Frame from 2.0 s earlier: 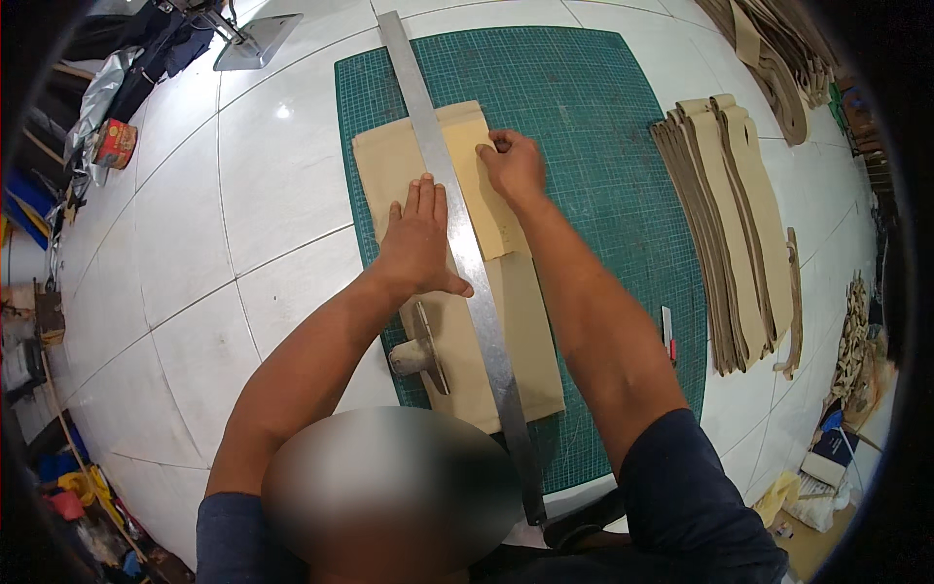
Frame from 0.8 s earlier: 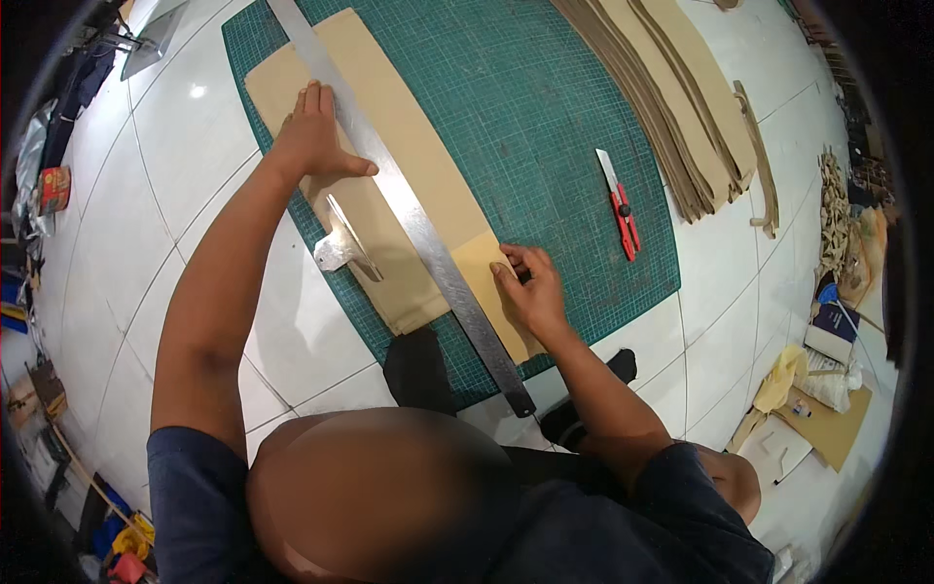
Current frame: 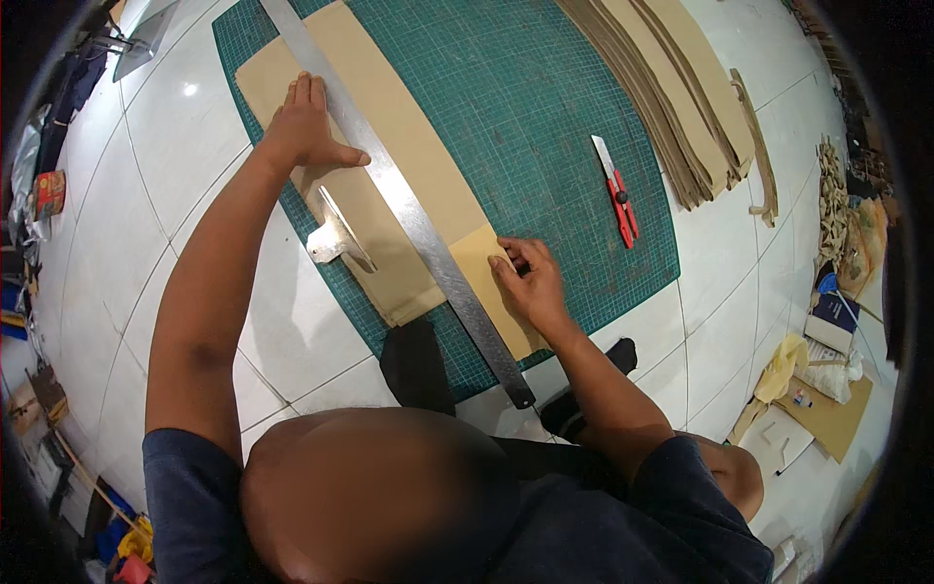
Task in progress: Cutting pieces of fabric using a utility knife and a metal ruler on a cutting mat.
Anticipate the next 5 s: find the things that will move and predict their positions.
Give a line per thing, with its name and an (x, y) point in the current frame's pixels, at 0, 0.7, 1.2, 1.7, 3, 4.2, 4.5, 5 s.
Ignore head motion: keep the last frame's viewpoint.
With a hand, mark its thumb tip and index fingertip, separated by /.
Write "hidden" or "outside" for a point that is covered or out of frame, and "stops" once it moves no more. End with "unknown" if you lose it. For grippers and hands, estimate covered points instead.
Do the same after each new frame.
long metal ruler: (400, 199) (388, 169) (376, 154) (382, 156) (386, 166) (400, 182) (397, 172) (382, 150)
red utility knife: (619, 194) (617, 182) (365, 45) (319, 31) (475, 178) (494, 290) (530, 324) (343, 31)
yellow cardboard template: (495, 295) (551, 247) stops
right hand: (496, 261)/(501, 240) (611, 191)/(628, 185) (374, 82)/(385, 63) (321, 58)/(337, 41) (483, 220)/(493, 199) (507, 327)/(514, 305) (540, 353)/(549, 338) (347, 64)/(365, 44)

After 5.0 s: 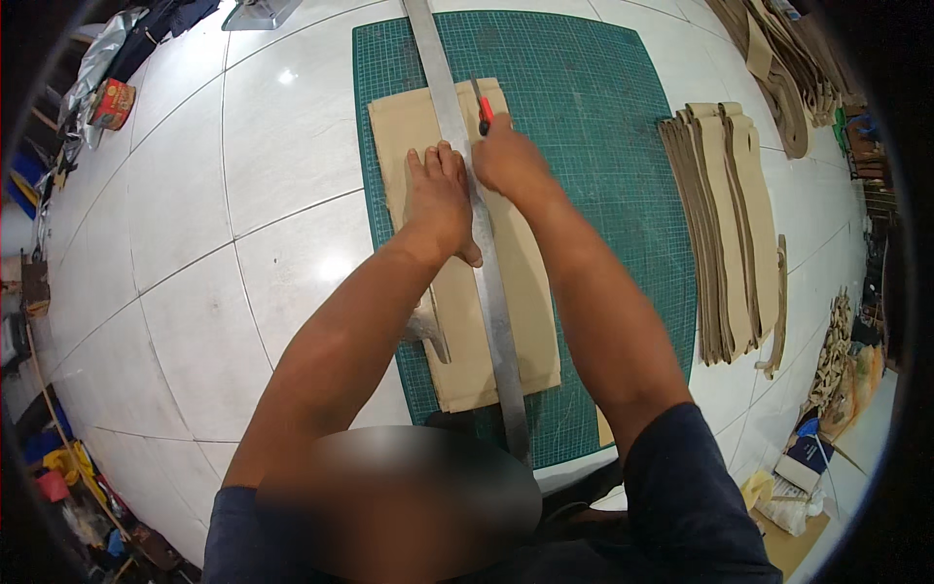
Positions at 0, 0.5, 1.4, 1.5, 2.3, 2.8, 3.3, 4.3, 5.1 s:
long metal ruler: (485, 248) (483, 257) (478, 256) (482, 257) (485, 265) (491, 277) (483, 260) (488, 277) (485, 251)
red utility knife: (485, 111) (469, 128) (558, 341) (541, 248) (482, 170) (544, 442) (501, 131) (534, 399) (468, 96)
right hand: (483, 152)/(502, 137) (482, 168)/(489, 149) (557, 380)/(573, 365) (542, 288)/(557, 274) (491, 208)/(496, 191) (553, 469)/(560, 453) (505, 168)/(519, 157) (542, 430)/(551, 414) (462, 135)/(480, 124)

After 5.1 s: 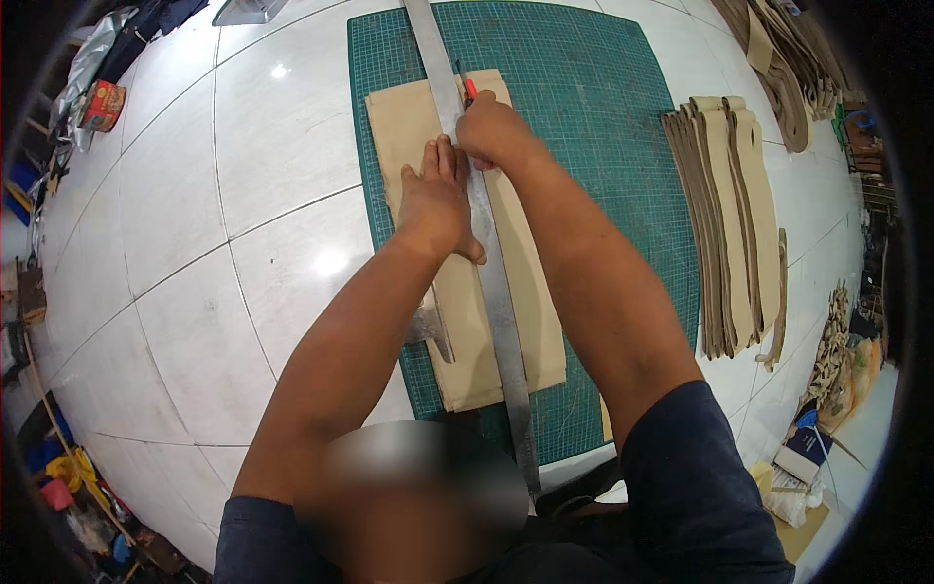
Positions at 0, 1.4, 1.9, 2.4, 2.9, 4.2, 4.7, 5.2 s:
long metal ruler: (489, 248) hidden (505, 270) (497, 263) (495, 255) (496, 277) (542, 304) (542, 304)
red utility knife: (470, 89) (566, 275) (567, 275) (503, 130) (463, 90) (564, 275) (642, 313) (771, 339)
layered beige fabric strip: (522, 255) (536, 249) (533, 243) (529, 276) (529, 276) (516, 236) (570, 277) (729, 255)
right hand: (464, 129)/(482, 118) (536, 299)/(560, 294) (534, 305)/(556, 295) (503, 169)/(518, 156) (462, 122)/(476, 112) (529, 304)/(556, 298) (610, 343)/(614, 311) (743, 363)/(759, 334)

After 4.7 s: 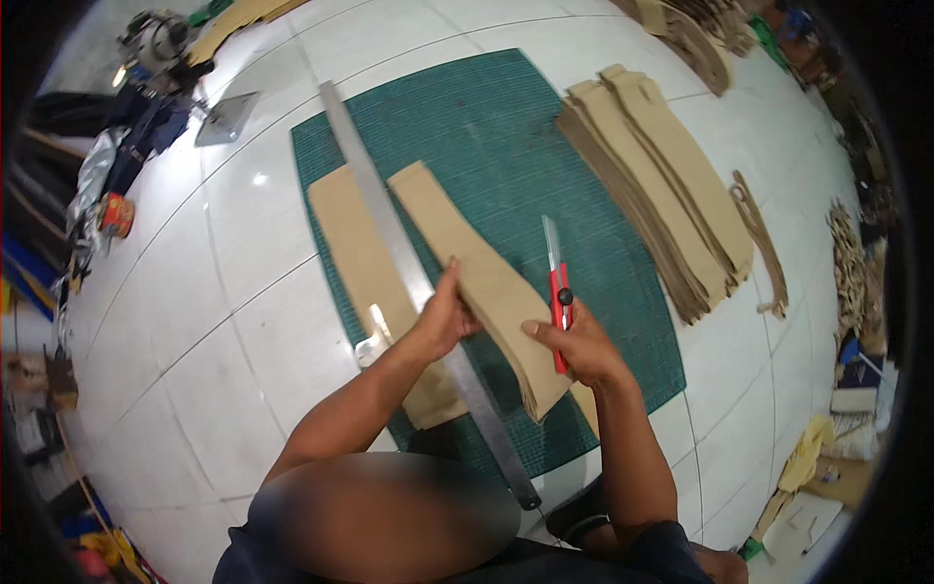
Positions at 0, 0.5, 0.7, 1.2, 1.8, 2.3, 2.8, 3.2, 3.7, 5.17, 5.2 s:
long metal ruler: (416, 283) (416, 283) (416, 283) (416, 283) (431, 320) (386, 316) (387, 326) (392, 328) (397, 328) (407, 307) (410, 309)
red utility knife: (560, 292) (731, 268) (746, 236) (554, 346) (502, 389) (492, 410) (489, 405) (493, 401) (486, 367) (611, 307) (612, 307)
yellow cardboard template: (587, 406) (587, 406) (587, 406) (587, 406) (587, 406) (587, 406) (587, 406) (587, 406) (587, 406) (579, 377) (576, 375)
layered beige fabric strip: (489, 285) (652, 209) (671, 182) (661, 188) stops
left hand: (455, 260)/(476, 277) (599, 142)/(580, 131) (624, 119)/(593, 105) (413, 187)/(395, 168) (376, 353)/(368, 335) (390, 353)/(383, 336) (357, 313)/(344, 303) (360, 277)/(335, 256) (385, 351)/(382, 365) (372, 223)/(343, 204) (373, 225)/(344, 206)
right hand: (527, 325)/(540, 302) (707, 304)/(720, 271) (727, 259)/(735, 238) (543, 370)/(562, 363) (490, 422)/(508, 405) (478, 440)/(495, 423) (470, 436)/(495, 421) (480, 423)/(501, 416) (469, 395)/(493, 388) (570, 352)/(594, 347) (570, 349)/(592, 344)

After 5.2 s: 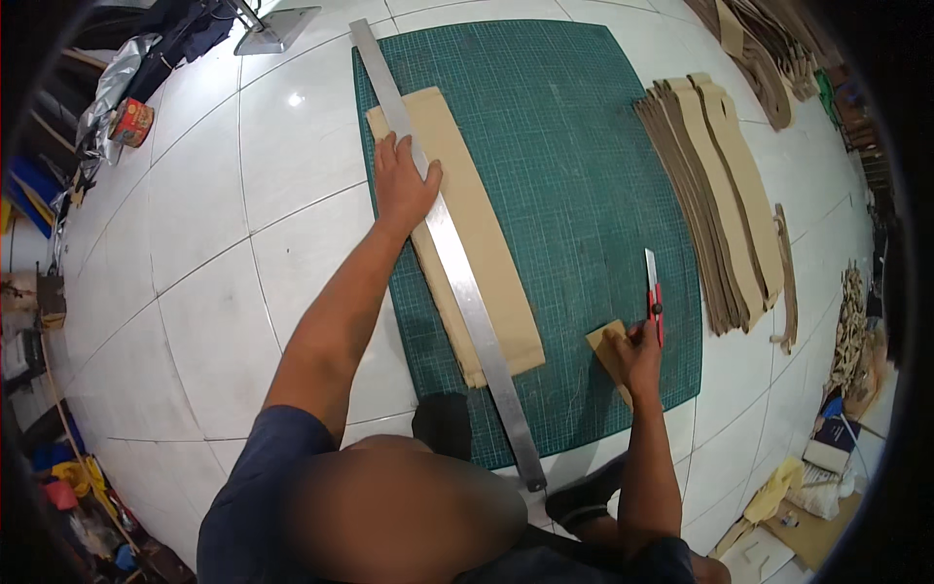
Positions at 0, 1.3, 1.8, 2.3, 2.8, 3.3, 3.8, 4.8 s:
long metal ruler: (452, 257) (434, 223) (438, 228) (444, 242) (461, 288) (460, 286) (456, 287) (449, 281)
yellow cardboard template: (611, 359) (430, 144) (436, 149) (504, 173) (537, 382) (539, 392) (541, 392) (547, 393)
left hand: (433, 159)/(403, 133) (427, 182)/(402, 149) (423, 178)/(402, 146) (417, 176)/(400, 147) (476, 336)/(462, 299) (471, 341)/(455, 293) (458, 358)/(455, 298) (453, 333)/(444, 270)
right hand: (609, 331)/(629, 331) (436, 125)/(451, 120) (456, 132)/(472, 132) (524, 158)/(528, 154) (539, 351)/(544, 341) (530, 355)/(540, 339) stops

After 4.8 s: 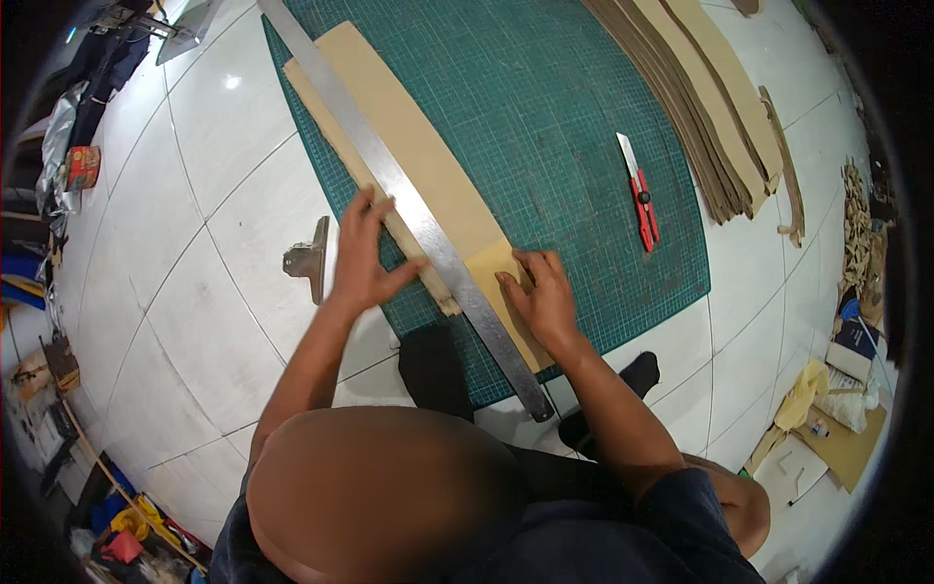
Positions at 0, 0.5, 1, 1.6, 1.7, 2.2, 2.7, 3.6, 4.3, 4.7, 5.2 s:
long metal ruler: (413, 210) (403, 183) (414, 188) (403, 171) (405, 172) (405, 178) (418, 198) (402, 168) (415, 194) (422, 194) (406, 173)
red utility knife: (641, 194) (641, 194) (660, 175) (348, 58) (342, 51) (354, 79) (493, 285) (345, 46) (439, 197) (545, 350) (356, 58)
yellow cardboard template: (508, 307) (505, 247) (467, 247) stops
left hand: (427, 264)/(402, 199) (388, 181)/(333, 103) (390, 185)/(346, 103) (396, 196)/(353, 113) (395, 197)/(355, 115) (396, 197)/(353, 112) (392, 194)/(346, 104) (394, 198)/(351, 115) (397, 195)/(348, 110) (396, 187)/(349, 102) (397, 198)/(353, 115)
right hand: (514, 278)/(526, 256) (560, 223)/(567, 208) (641, 180)/(656, 179) (361, 83)/(374, 70) (350, 75)/(364, 64) (368, 110)/(378, 91) (508, 322)/(518, 303) (356, 74)/(370, 60) (459, 235)/(467, 213) (562, 387)/(571, 366) (374, 87)/(386, 73)

